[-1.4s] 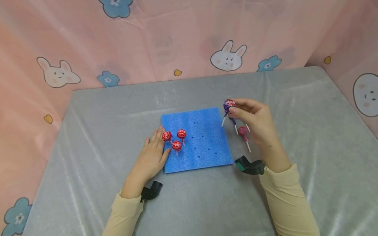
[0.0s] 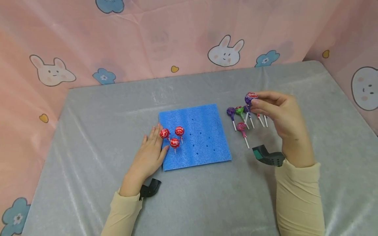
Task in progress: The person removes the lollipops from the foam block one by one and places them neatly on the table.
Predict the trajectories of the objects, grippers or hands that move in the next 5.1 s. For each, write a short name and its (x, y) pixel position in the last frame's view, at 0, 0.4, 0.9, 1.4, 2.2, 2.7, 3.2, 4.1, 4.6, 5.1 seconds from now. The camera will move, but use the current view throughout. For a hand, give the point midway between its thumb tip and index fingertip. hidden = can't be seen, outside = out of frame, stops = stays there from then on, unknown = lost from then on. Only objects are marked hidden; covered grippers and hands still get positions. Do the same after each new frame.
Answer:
purple lollipop: (250, 102) (251, 105) (253, 111) (252, 123) (251, 128) stops
right hand: (257, 99) (257, 103) (259, 109) (256, 119) (256, 124) (256, 126) (258, 126) (261, 118) (239, 114) (215, 121)

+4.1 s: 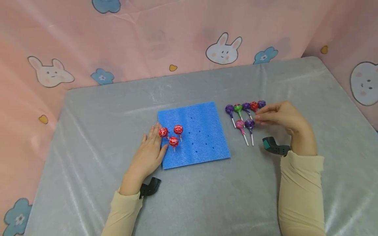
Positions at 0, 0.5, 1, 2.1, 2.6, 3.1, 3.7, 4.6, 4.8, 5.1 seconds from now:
red lollipop: (179, 132) (179, 132) (179, 132) (179, 132) (179, 132) (179, 131) (180, 130) (190, 125) stops
right hand: (260, 116) (238, 112) (213, 119) (189, 132) (187, 134) (185, 136) (186, 137) (191, 131) (193, 131) (195, 131)

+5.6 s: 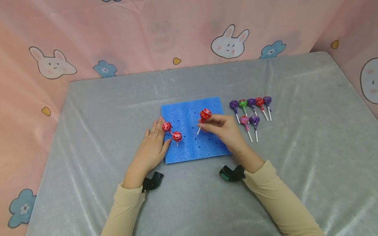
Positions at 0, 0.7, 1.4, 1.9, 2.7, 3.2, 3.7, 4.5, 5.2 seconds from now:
red lollipop: (204, 117) (215, 112) (224, 108) (234, 103) (247, 100) (255, 102) (266, 105) (273, 113) (269, 121)
right hand: (206, 124) (216, 119) (223, 115) (232, 111) (245, 109) (254, 112) (266, 115) (274, 121) (272, 126)

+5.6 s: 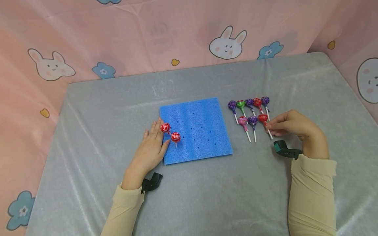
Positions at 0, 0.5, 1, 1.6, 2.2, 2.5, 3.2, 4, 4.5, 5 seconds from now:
right hand: (270, 127) (270, 128) (274, 123) (270, 117) (247, 117) (232, 121) (205, 131) (186, 133) (182, 140) (181, 143)

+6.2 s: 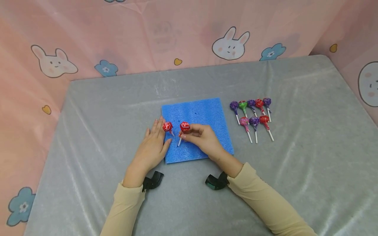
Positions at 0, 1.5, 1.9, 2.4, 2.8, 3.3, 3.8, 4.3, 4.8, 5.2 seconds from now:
red lollipop: (184, 130) (204, 117) (210, 113) (220, 109) (230, 104) (241, 101) (257, 97) (269, 95) (271, 98) (275, 103)
right hand: (187, 135) (204, 122) (210, 118) (219, 113) (227, 109) (239, 106) (253, 102) (268, 103) (272, 107) (277, 111)

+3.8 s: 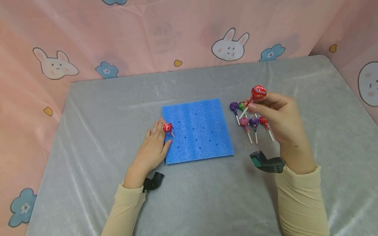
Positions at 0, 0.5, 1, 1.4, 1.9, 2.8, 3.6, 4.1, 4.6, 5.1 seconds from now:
red lollipop: (256, 97) (268, 94) (271, 98) (275, 103) (276, 111) (275, 119) (274, 122) (274, 122) (275, 128) (275, 128)
right hand: (253, 103) (268, 104) (272, 107) (276, 111) (278, 118) (277, 123) (277, 127) (276, 127) (279, 117) (252, 111)

